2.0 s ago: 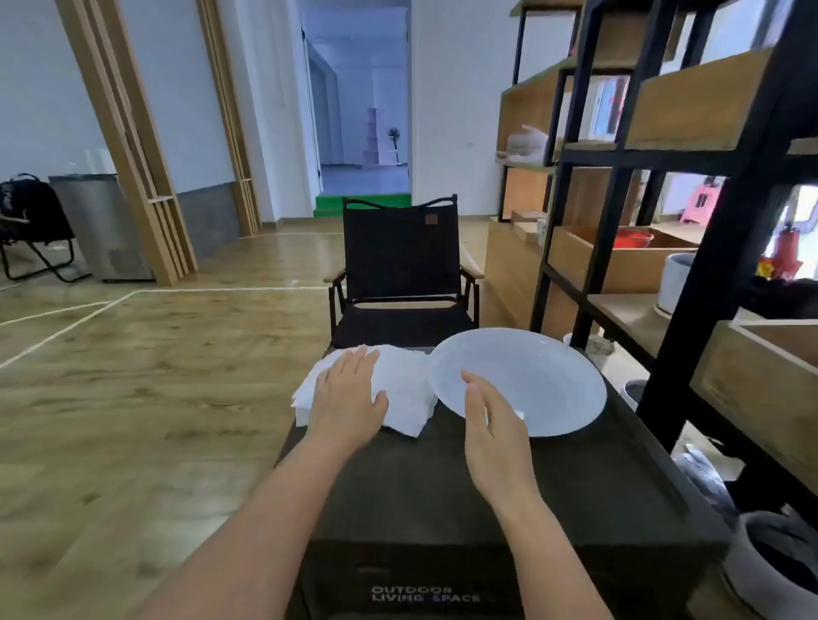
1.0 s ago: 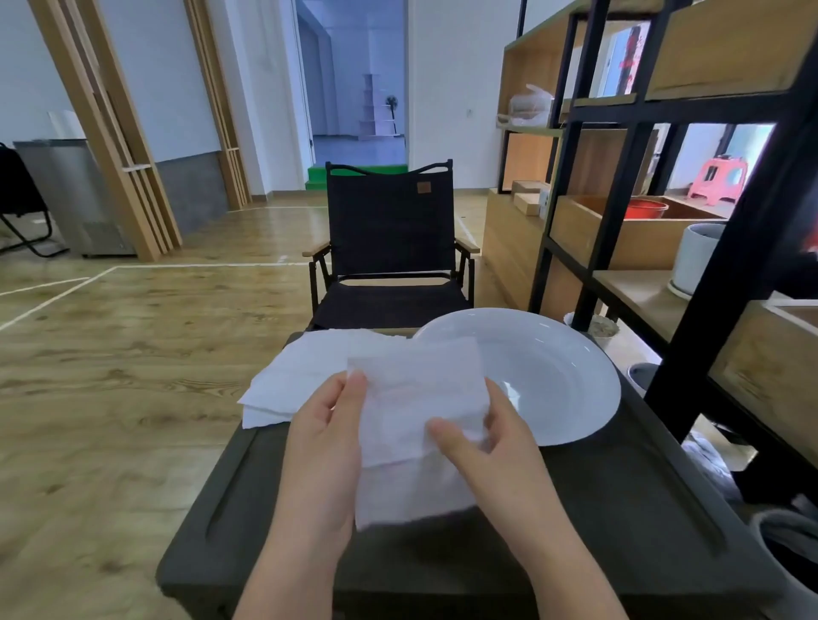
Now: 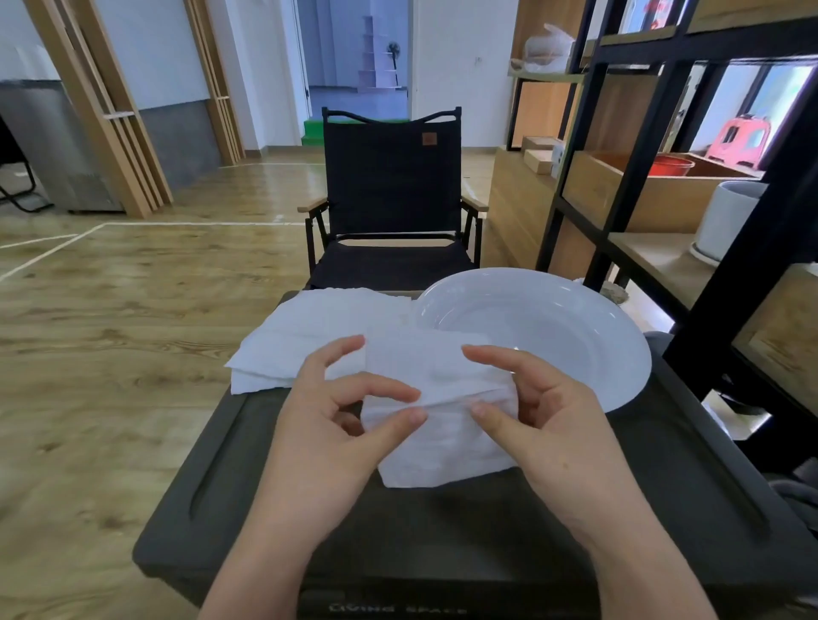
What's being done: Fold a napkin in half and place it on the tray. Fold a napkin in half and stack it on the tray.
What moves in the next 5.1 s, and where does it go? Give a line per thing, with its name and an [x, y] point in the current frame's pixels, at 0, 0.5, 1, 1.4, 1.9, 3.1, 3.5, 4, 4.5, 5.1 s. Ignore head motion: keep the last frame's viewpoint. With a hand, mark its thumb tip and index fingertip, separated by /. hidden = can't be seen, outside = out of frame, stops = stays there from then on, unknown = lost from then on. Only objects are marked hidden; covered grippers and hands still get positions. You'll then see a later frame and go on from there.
white paper napkin: [437, 415] [435, 436] [420, 484] [432, 499] [432, 499] [432, 499] [432, 499] hidden hidden hidden
white paper napkin: [335, 320] [335, 320] [335, 320] [368, 329] [415, 305] [424, 432] [443, 435] [426, 479] [429, 490] [429, 490]
left hand: [430, 419]/[416, 388] [425, 418]/[415, 409] [383, 424]/[364, 443] [357, 346]/[374, 316] [352, 292]/[381, 301] [419, 391]/[419, 380] [381, 395]/[390, 452] [372, 439]/[363, 476] [367, 382]/[352, 396] [377, 353]/[365, 344]
right hand: [462, 400]/[468, 346] [471, 411]/[459, 397] [468, 461]/[496, 486] [470, 413]/[490, 402] [466, 391]/[498, 335] [463, 422]/[458, 398] [482, 411]/[472, 438] [470, 448]/[518, 487] [460, 428]/[510, 455] [444, 414]/[492, 448]

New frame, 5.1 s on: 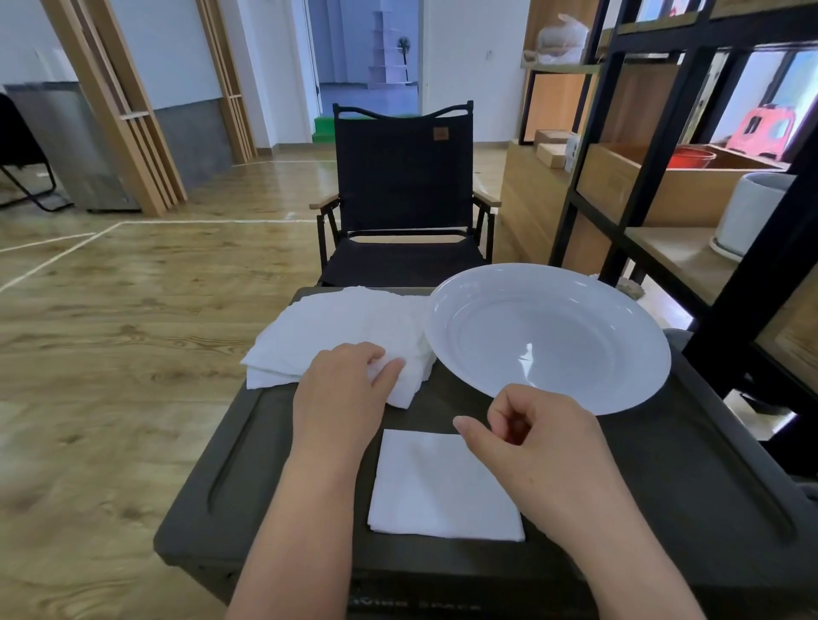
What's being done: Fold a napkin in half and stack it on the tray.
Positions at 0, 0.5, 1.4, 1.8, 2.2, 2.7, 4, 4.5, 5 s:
white paper napkin: [340, 327] [342, 331] [451, 378] [457, 427] [445, 424] [440, 407] [450, 483] stops
white paper napkin: hidden hidden hidden [347, 327] [347, 327] [347, 327] [347, 327] [393, 306] [466, 433]
left hand: [390, 350]/[378, 341] [378, 360]/[374, 344] [361, 339]/[389, 355] [431, 398]/[444, 357] [447, 419]/[427, 365] [413, 378]/[410, 358] [381, 348]/[379, 328] [367, 306]/[380, 316] [402, 347]/[399, 315]
right hand: [459, 412]/[509, 448] [462, 407]/[509, 447] [451, 418]/[457, 353] [481, 386]/[473, 370] [479, 413]/[477, 350] [491, 402]/[483, 374] [476, 442]/[506, 445] [467, 405]/[494, 412] [500, 374]/[525, 329]

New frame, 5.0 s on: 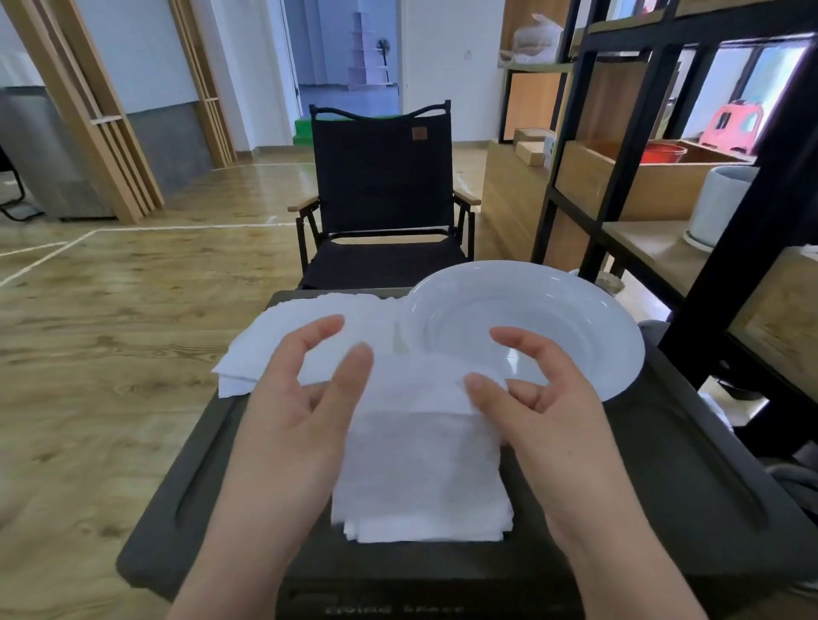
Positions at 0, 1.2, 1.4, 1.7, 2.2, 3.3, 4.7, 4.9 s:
white paper napkin: [417, 437] [428, 465] [429, 481] [429, 483] [429, 483] [429, 483] hidden hidden
white paper napkin: hidden [308, 344] [308, 344] [308, 344] [307, 335] [437, 417] [424, 476] [425, 484]
left hand: [363, 349]/[365, 316] [375, 427]/[326, 476] [381, 450]/[344, 496] [332, 402]/[322, 416] [316, 378]/[324, 372] [285, 306]/[384, 315] [384, 431]/[341, 463] [385, 442]/[354, 463]
right hand: [470, 372]/[494, 326] [471, 416]/[474, 392] [468, 430]/[464, 402] [483, 390]/[486, 380] [480, 378]/[476, 391] [504, 360]/[477, 329] [467, 426]/[517, 479] [463, 440]/[501, 472]

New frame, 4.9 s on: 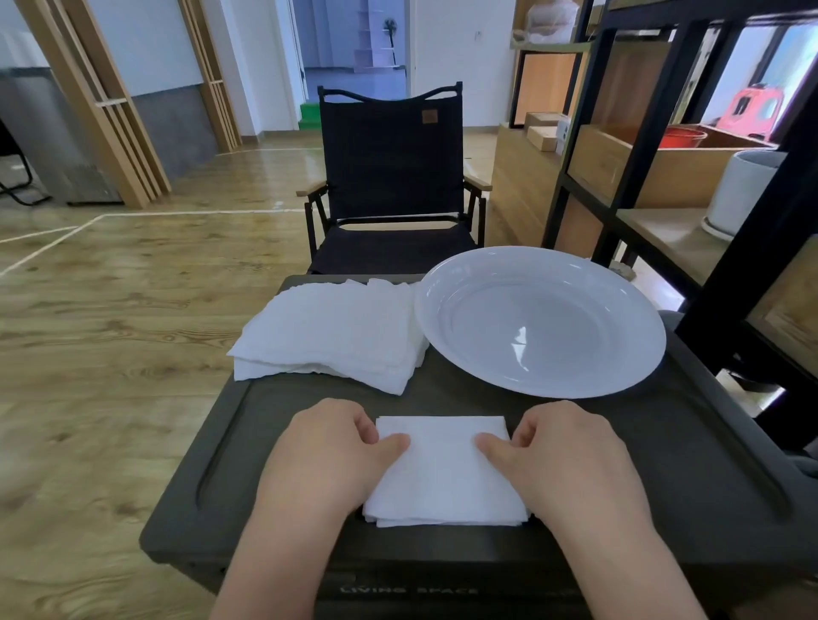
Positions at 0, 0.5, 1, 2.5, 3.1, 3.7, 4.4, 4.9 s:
white paper napkin: [330, 327] [335, 312] [418, 339] [448, 444] [445, 476] stops
white paper napkin: hidden hidden hidden [329, 326] [329, 326] [329, 326] [444, 358] [454, 400]
left hand: [401, 426]/[371, 447] [357, 351]/[375, 327] [354, 302]/[390, 301] [388, 410]/[386, 455] [333, 358]/[329, 374] [365, 368]/[362, 340] [375, 313]/[409, 310] [442, 375]/[434, 331]
right hand: [479, 425]/[518, 458] [471, 401]/[518, 431] [455, 382]/[481, 315] [492, 408]/[488, 398] [488, 400]/[499, 389] [470, 393]/[474, 398] [450, 389]/[467, 326] [495, 354]/[526, 295]

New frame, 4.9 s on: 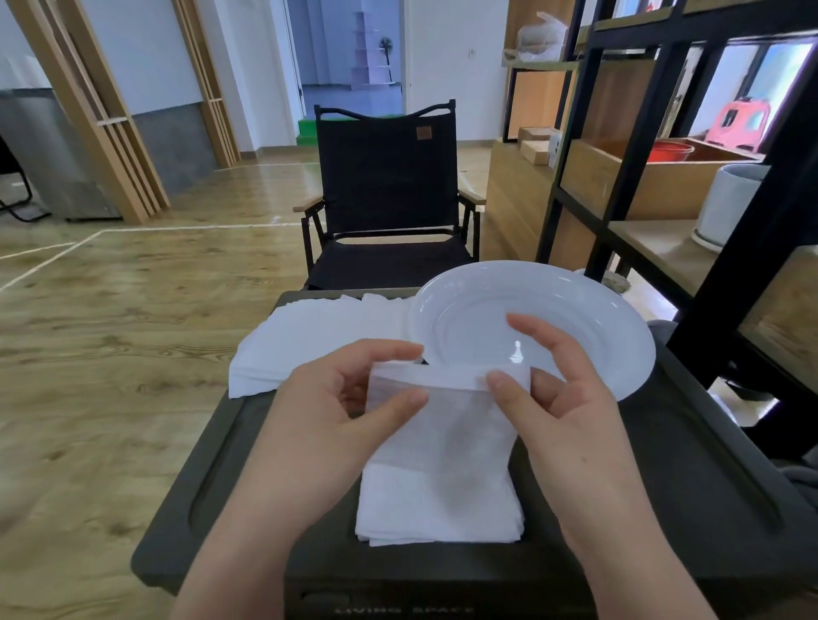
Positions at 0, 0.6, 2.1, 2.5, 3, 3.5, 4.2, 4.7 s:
white paper napkin: [444, 418] [436, 418] [435, 471] [438, 491] stops
white paper napkin: [320, 332] [320, 332] [320, 332] [320, 332] [320, 332] [325, 331] [417, 412] [423, 421]
left hand: [432, 393]/[424, 349] [415, 387]/[401, 374] [364, 360]/[364, 344] [364, 367]/[361, 343] [358, 393]/[370, 346] [367, 376]/[374, 347] [340, 337]/[362, 333] [412, 404]/[394, 374]
right hand: [485, 371]/[513, 313] [479, 403]/[475, 385] [463, 434]/[481, 440] [471, 418]/[482, 402] [470, 414]/[486, 397] [457, 412]/[473, 407] [442, 407]/[490, 307] [453, 395]/[467, 327]

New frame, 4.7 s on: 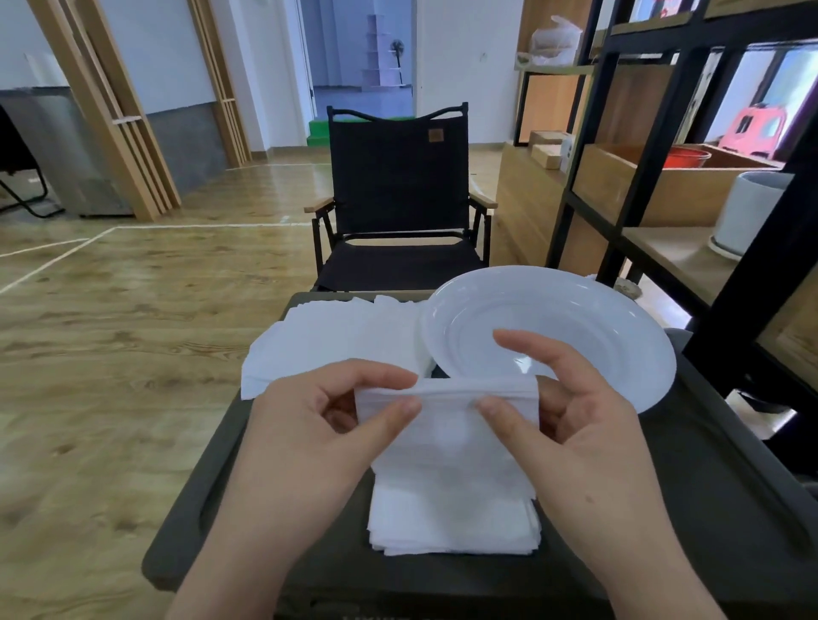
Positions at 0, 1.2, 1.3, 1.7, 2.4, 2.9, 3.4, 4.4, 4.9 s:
white paper napkin: [447, 432] [467, 442] [461, 439] [457, 443] [460, 427] [447, 478] [453, 489] stops
white paper napkin: [335, 337] [335, 337] [335, 337] [335, 337] [335, 337] [335, 337] [335, 337] [352, 338] [410, 346]
left hand: [432, 411]/[413, 381] [395, 395]/[415, 391] [383, 380]/[405, 380] [401, 383]/[426, 390] [397, 352]/[424, 372] [391, 414]/[388, 446] [371, 420]/[362, 450] [360, 356]/[368, 361] [338, 316]/[344, 312]
right hand: [473, 404]/[489, 335] [525, 393]/[490, 397] [539, 386]/[491, 390] [510, 390]/[492, 385] [512, 393]/[485, 359] [503, 422]/[511, 472] [510, 421]/[527, 455] [525, 399]/[531, 435] [474, 411]/[487, 336]

